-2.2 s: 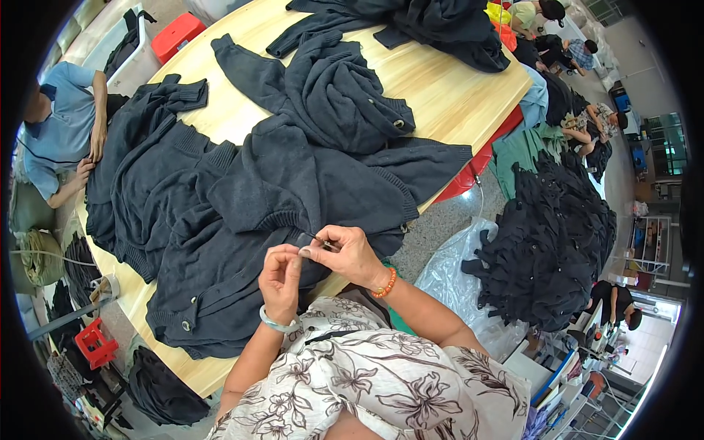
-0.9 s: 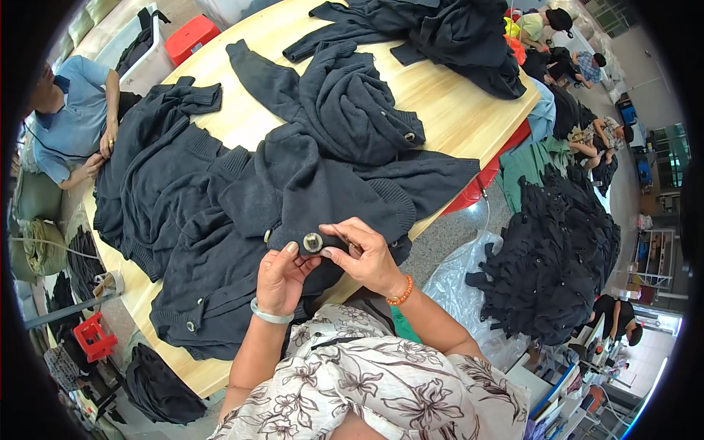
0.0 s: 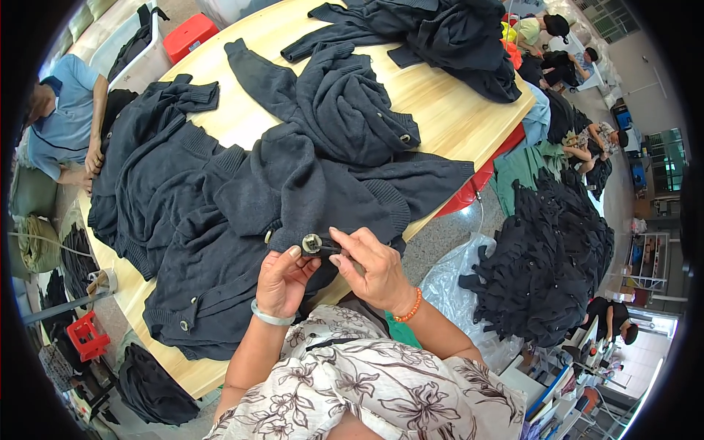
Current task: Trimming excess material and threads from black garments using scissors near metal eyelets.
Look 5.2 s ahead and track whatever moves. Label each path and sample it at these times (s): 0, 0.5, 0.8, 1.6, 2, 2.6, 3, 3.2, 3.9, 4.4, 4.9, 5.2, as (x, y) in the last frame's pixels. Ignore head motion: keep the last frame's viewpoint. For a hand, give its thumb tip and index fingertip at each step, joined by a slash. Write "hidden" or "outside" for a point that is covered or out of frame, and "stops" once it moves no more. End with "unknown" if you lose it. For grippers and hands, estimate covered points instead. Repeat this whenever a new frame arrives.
black buttoned cardigan: (312, 198) (315, 197) (316, 197) (315, 194) (341, 184) (332, 185) (317, 194) stops
small thread snips: (331, 249) (329, 254) (326, 253) (352, 251) (330, 247) (339, 247) (345, 256) (341, 265) (338, 272) (335, 254) (360, 252) (339, 259)
left hand: (294, 248)/(303, 245) (291, 247)/(295, 250) (292, 247)/(298, 250) (292, 245)/(296, 246) (294, 250)/(298, 237) (304, 247)/(306, 234) (316, 255)/(313, 242) (311, 254)/(317, 247) (301, 257)/(313, 252) (296, 259)/(315, 242) (297, 258)/(314, 242) (306, 254)/(318, 253)
right hand: (337, 259)/(335, 229) (338, 263)/(334, 237) (333, 261)/(331, 235) (327, 259)/(336, 226) (316, 254)/(315, 231) (324, 246)/(325, 233) (335, 252)/(332, 239) (344, 259)/(335, 245) (334, 265)/(337, 253) (337, 266)/(336, 237) (340, 255)/(347, 232) (326, 263)/(333, 232)

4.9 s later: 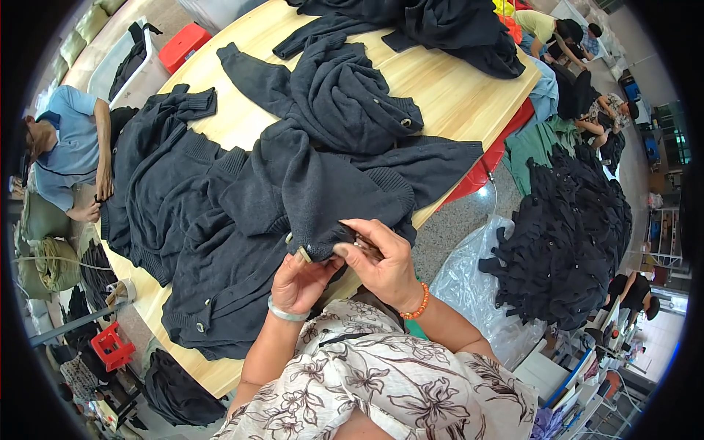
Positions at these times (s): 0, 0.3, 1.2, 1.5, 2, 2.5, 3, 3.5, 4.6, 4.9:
small thread snips: (361, 244) (340, 253) (355, 237) (363, 222) (365, 234) (366, 226) (343, 241) (359, 233) (359, 242) (360, 248)
left hand: (298, 254)/(315, 237) (308, 250)/(319, 248) (327, 253)/(330, 243) (322, 246)/(327, 236) (323, 241)/(330, 228) (312, 238)/(322, 229) (263, 235)/(293, 223) (299, 242)/(312, 241) (314, 243)/(321, 241) (322, 242)/(325, 233)
right hand: (340, 248)/(345, 224) (327, 257)/(331, 226) (350, 236)/(351, 228) (347, 227)/(347, 227) (348, 236)/(345, 225) (345, 233)/(339, 222) (344, 243)/(334, 225) (342, 241)/(336, 237) (341, 252)/(347, 224) (343, 250)/(344, 222)

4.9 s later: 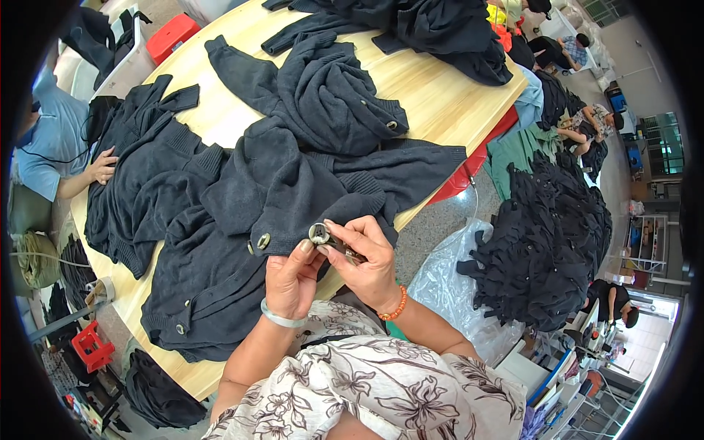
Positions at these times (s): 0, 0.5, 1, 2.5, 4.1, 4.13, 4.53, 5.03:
small thread snips: (344, 250) (340, 245) (330, 257) (326, 253) hidden hidden (346, 251) (364, 226)
left hand: (306, 243)/(309, 234) (310, 249)/(301, 228) (299, 250)/(305, 240) (293, 247)/(306, 235) (299, 244)/(308, 236) (299, 245)/(308, 236) (307, 246)/(315, 242) (274, 238)/(287, 243)
right hand: (327, 252)/(329, 223) (326, 251)/(320, 227) (336, 253)/(319, 236) (339, 260)/(332, 232) (346, 239)/(350, 214) (333, 252)/(339, 212) (324, 258)/(342, 249) (341, 230)/(336, 226)

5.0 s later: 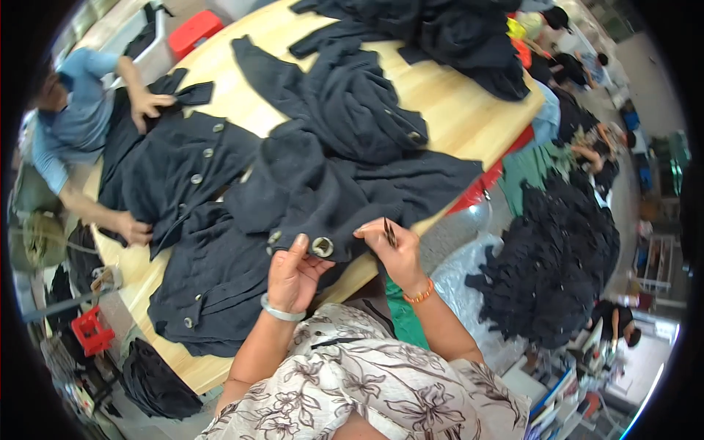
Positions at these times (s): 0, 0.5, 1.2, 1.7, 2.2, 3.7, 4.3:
black buttoned cardigan: (319, 196) (305, 189) (310, 194) (314, 194) (305, 199) (336, 192) (336, 192)
small thread snips: (389, 233) (362, 249) (336, 284) (363, 263) (368, 258) (363, 258) (347, 264)
left hand: (301, 237)/(313, 242) (292, 229)/(305, 228) (308, 250)/(316, 250) (302, 248)/(315, 246) (332, 251)/(339, 239) (303, 253)/(314, 244) (307, 250)/(317, 242)
right hand: (367, 235)/(362, 231) (339, 256)/(343, 235) (350, 269)/(330, 253) (345, 266)/(342, 238) (355, 260)/(347, 239) (349, 260)/(348, 246) (352, 272)/(350, 241)

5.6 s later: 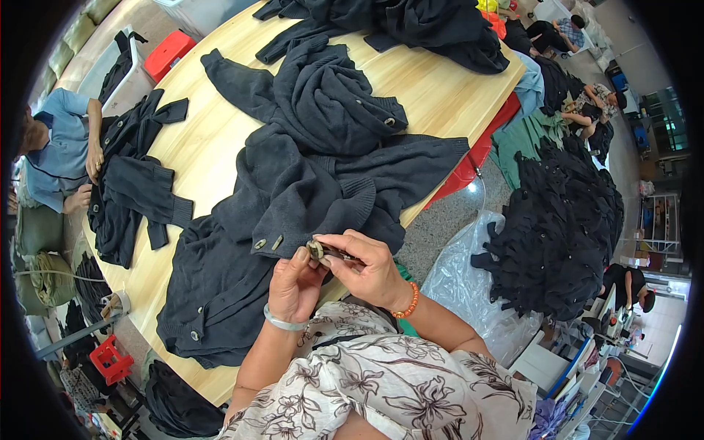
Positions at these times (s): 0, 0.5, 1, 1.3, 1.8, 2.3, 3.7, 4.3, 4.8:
small thread snips: (339, 254) (351, 251) (362, 244) (356, 250) (361, 249) (343, 238) (354, 251) (347, 257) (341, 254)
left hand: (300, 250)/(309, 253) (298, 250)/(306, 257) (281, 243)/(296, 239) (272, 240)/(292, 235) (276, 239)/(301, 230) (240, 238)/(262, 232) (308, 255)/(323, 252) (310, 252)/(326, 249) (313, 251)/(327, 251)
right hand: (330, 260)/(320, 237) (333, 247)/(327, 242) (333, 259)/(339, 236) (341, 256)/(339, 243) (331, 257)/(336, 223) (337, 241)/(339, 230) (342, 251)/(340, 241) (354, 263)/(348, 232) (351, 262)/(343, 237)

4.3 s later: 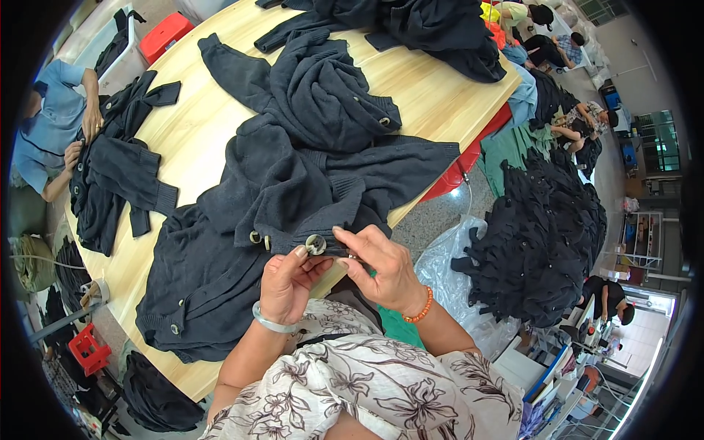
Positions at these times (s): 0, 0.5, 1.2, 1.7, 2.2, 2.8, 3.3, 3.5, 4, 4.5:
small thread snips: (338, 255) (331, 252) (342, 253) (335, 293) (318, 265) (362, 244) (339, 249) (324, 261) (349, 246) (339, 253)
left hand: (299, 248)/(316, 246) (303, 247)/(317, 248) (300, 244)/(315, 243) (297, 239)/(314, 238) (300, 239)/(319, 242) (294, 234)/(313, 233) (299, 244)/(313, 249) (298, 240)/(311, 250) (293, 241)/(311, 241) (292, 242)/(312, 236)
right hand: (345, 261)/(340, 230) (341, 260)/(335, 234) (337, 259)/(337, 229) (341, 294)/(324, 288) (338, 258)/(317, 237) (343, 247)/(344, 228) (330, 256)/(321, 237) (333, 253)/(325, 239) (333, 257)/(333, 236) (348, 259)/(338, 232)

